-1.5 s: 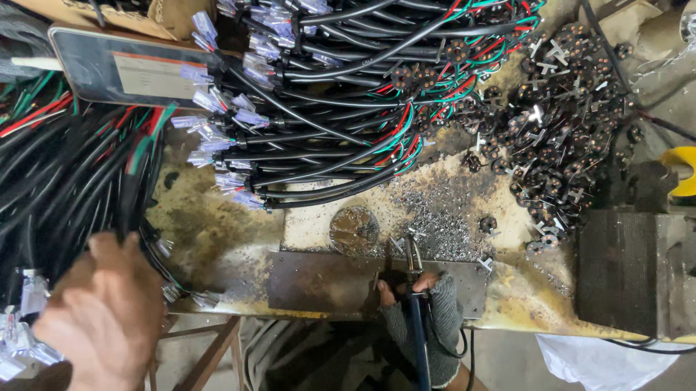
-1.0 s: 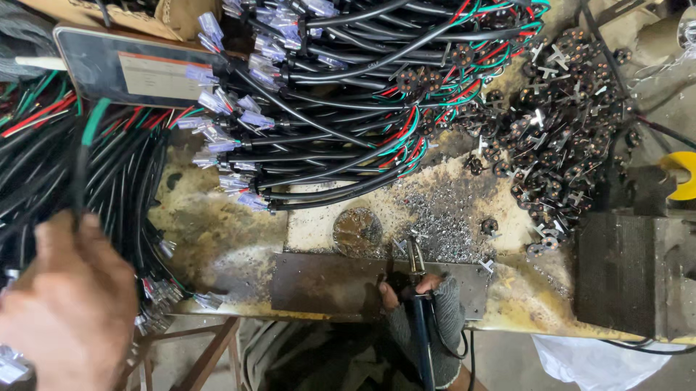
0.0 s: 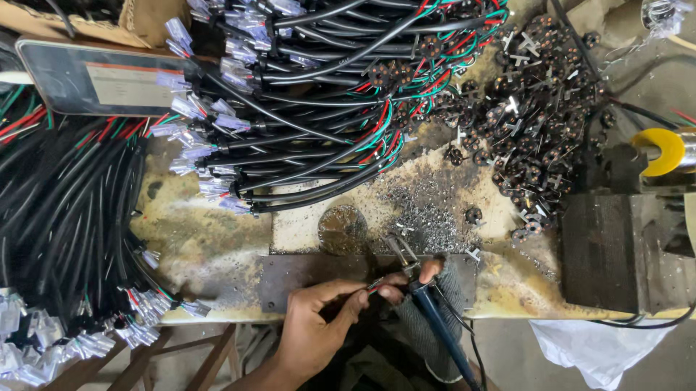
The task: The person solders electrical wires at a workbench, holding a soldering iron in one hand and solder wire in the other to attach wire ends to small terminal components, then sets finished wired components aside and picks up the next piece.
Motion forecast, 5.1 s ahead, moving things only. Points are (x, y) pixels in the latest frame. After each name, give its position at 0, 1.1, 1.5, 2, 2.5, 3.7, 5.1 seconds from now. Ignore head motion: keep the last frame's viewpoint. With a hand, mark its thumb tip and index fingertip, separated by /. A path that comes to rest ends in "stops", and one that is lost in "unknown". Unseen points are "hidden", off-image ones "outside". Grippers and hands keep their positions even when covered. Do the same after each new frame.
soldering iron with blue handle: (428, 306) (428, 314) (421, 315) (403, 321) (433, 344) (424, 360) (440, 351)
black cable with red and green wires: (332, 308) (329, 317) (307, 287) (317, 281) (335, 312) (345, 310) (345, 304)
left hand: (364, 295)/(362, 288) (361, 303)/(360, 292) (330, 265)/(321, 266) (336, 262)/(322, 271) (361, 298)/(356, 294) (366, 299)/(358, 291) (365, 294)/(356, 291)
right hand: (379, 299)/(404, 288) (378, 295)/(398, 287) (379, 300)/(405, 292) (396, 287)/(398, 287) (401, 315)/(416, 307) (401, 329)/(411, 326) (412, 324)/(419, 321)

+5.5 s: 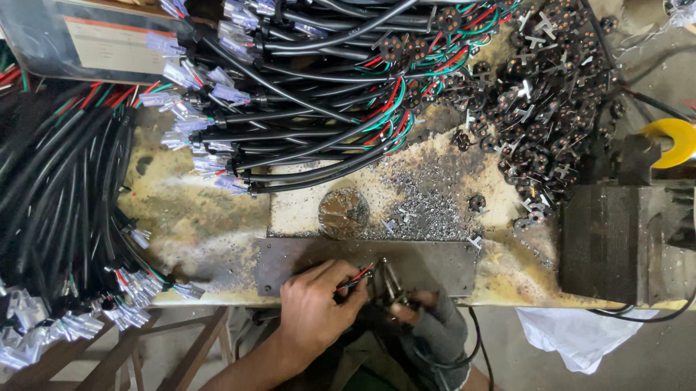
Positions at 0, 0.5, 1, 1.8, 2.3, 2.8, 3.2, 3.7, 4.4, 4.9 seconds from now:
soldering iron with blue handle: (414, 337) (405, 335) (400, 317) (426, 302) (427, 303) (428, 301) (396, 307) (390, 310) (401, 307) (399, 306)
black cable with red and green wires: (343, 290) (342, 292) (343, 290) (330, 301) (329, 298) (320, 269) (332, 298) (326, 300) (334, 298) (337, 294)
small round black terminal: (369, 273) (371, 269) (366, 270) (359, 273) (366, 294) (363, 285) (360, 279) (356, 271) hidden hidden
left hand: (363, 280)/(354, 277) (364, 280)/(354, 277) (368, 285)/(349, 278) (362, 288)/(357, 277) (353, 279)/(351, 275) (337, 251)/(328, 257) (350, 275)/(347, 271) (353, 294)/(353, 291) (350, 283)/(343, 281) (352, 281)/(343, 280)
right hand: (395, 315)/(402, 306) (389, 326)/(379, 313) (381, 289)/(392, 296) (377, 276)/(407, 265) (373, 279)/(405, 267) (374, 285)/(400, 272) (394, 272)/(372, 277) (375, 284)/(383, 286) (375, 284)/(385, 281) (386, 274)/(391, 276)

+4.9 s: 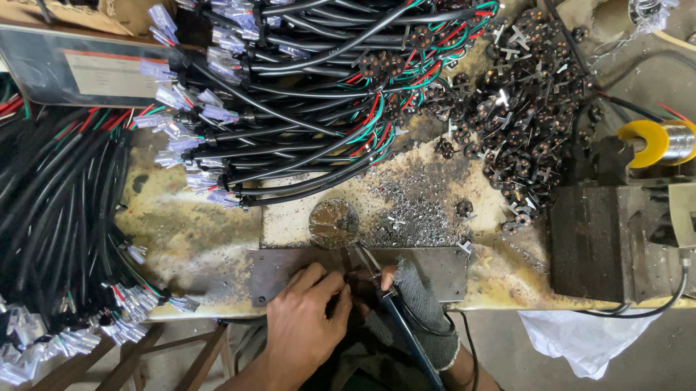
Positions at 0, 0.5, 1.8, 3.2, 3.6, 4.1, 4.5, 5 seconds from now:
soldering iron with blue handle: (396, 315) (425, 341) (414, 350) (429, 319) (463, 186) (467, 259) (474, 248) (471, 254)
small round black terminal: (464, 207) (464, 207) (464, 207) (464, 207) (464, 207) (464, 207) (457, 204) (444, 212)
right hand: (382, 283)/(386, 285) (395, 316)/(404, 305) (391, 331)/(397, 320) (404, 296)/(416, 286) (461, 154)/(458, 156) (444, 227)/(469, 225) (472, 216)/(478, 215) (441, 224)/(475, 214)

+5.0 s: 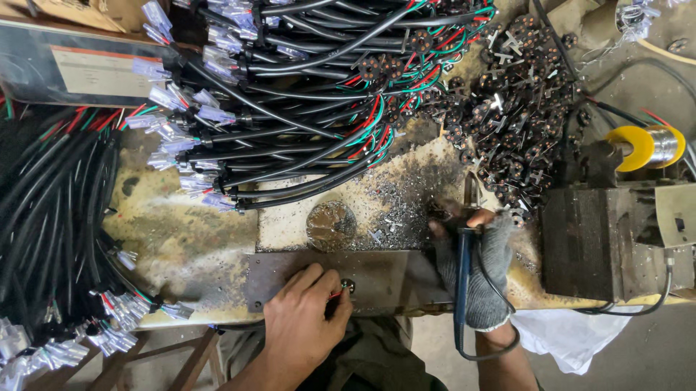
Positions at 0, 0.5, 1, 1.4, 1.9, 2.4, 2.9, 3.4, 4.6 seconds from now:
soldering iron with blue handle: (464, 255) (460, 250) (466, 262) (456, 260) (455, 271) (465, 282) (428, 303) (435, 312) (400, 305)
small round black terminal: (438, 214) (432, 218) (437, 225) hidden hidden hidden (439, 231) stops
right hand: (435, 226)/(468, 216) (431, 227)/(466, 216) (435, 239)/(465, 227) (457, 234)/(461, 231) (469, 240)/(457, 241) (451, 250)/(464, 248) (441, 264)/(431, 268) (435, 286)/(427, 269) (366, 279)/(387, 272)

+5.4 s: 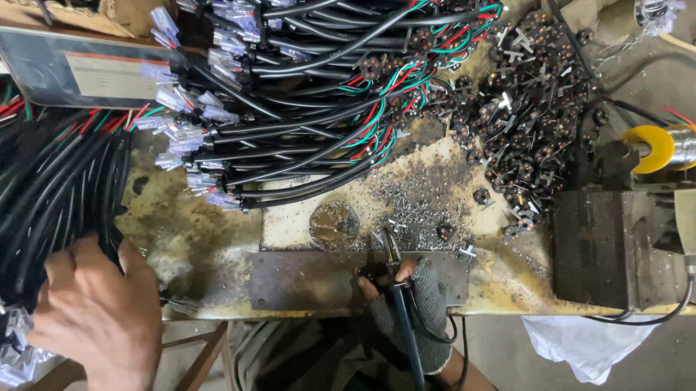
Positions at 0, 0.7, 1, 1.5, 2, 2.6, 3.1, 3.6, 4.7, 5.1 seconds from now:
soldering iron with blue handle: (401, 307) (435, 309) (436, 311) (425, 309) (425, 309) (424, 310) (420, 311) (395, 319) (420, 352) (439, 353)
black cable with red and green wires: (109, 234) (255, 262) (350, 317) (327, 305) (330, 307) (318, 299) (320, 310) (318, 289) (340, 304) (340, 304)
left hand: (133, 253)/(104, 259) (234, 300)/(228, 293) (335, 338)/(333, 323) (355, 292)/(352, 282) (340, 306)/(352, 285) (346, 284)/(349, 291) (350, 291)/(343, 285) (344, 278)/(332, 278) (360, 293)/(350, 287) (361, 292)/(350, 288)
right hand: (369, 282)/(397, 276) (409, 279)/(429, 266) (393, 290)/(432, 273) (380, 280)/(412, 272) (372, 289)/(404, 274) (374, 290)/(410, 276) (373, 294)/(404, 282) (364, 304)/(395, 277) (400, 328)/(405, 335) (411, 321)/(419, 315)

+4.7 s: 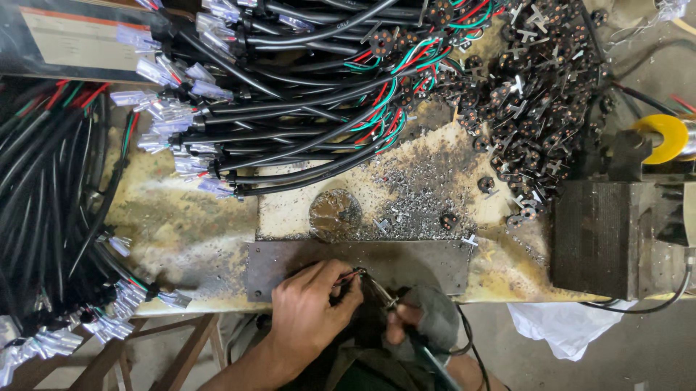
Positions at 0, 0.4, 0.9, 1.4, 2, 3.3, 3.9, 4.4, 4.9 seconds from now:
soldering iron with blue handle: (414, 338) (433, 338) (417, 343) (426, 338) (461, 261) (429, 304) (419, 320) (379, 304) (394, 301)
black cable with red and green wires: (336, 292) (336, 292) (336, 290) (335, 290) (336, 285) (336, 284) (335, 286) (331, 288) (320, 289)
small round black terminal: (448, 220) (448, 220) (448, 220) (448, 220) (450, 222) hidden (429, 250) (422, 238) (422, 238)
left hand: (356, 281)/(346, 275) (357, 280)/(347, 275) (358, 279)/(347, 275) (357, 278)/(347, 276) (356, 276)/(344, 275) (355, 273)/(343, 274) (354, 276)/(339, 278) (340, 281)/(333, 273) (345, 279)/(337, 272)
right hand: (395, 315)/(400, 321) (406, 307)/(414, 301) (394, 319)/(407, 312) (397, 320)/(408, 306) (440, 238)/(465, 238) (424, 263)/(430, 267) (422, 284)/(421, 279) (386, 268)/(373, 276) (357, 277)/(381, 271)

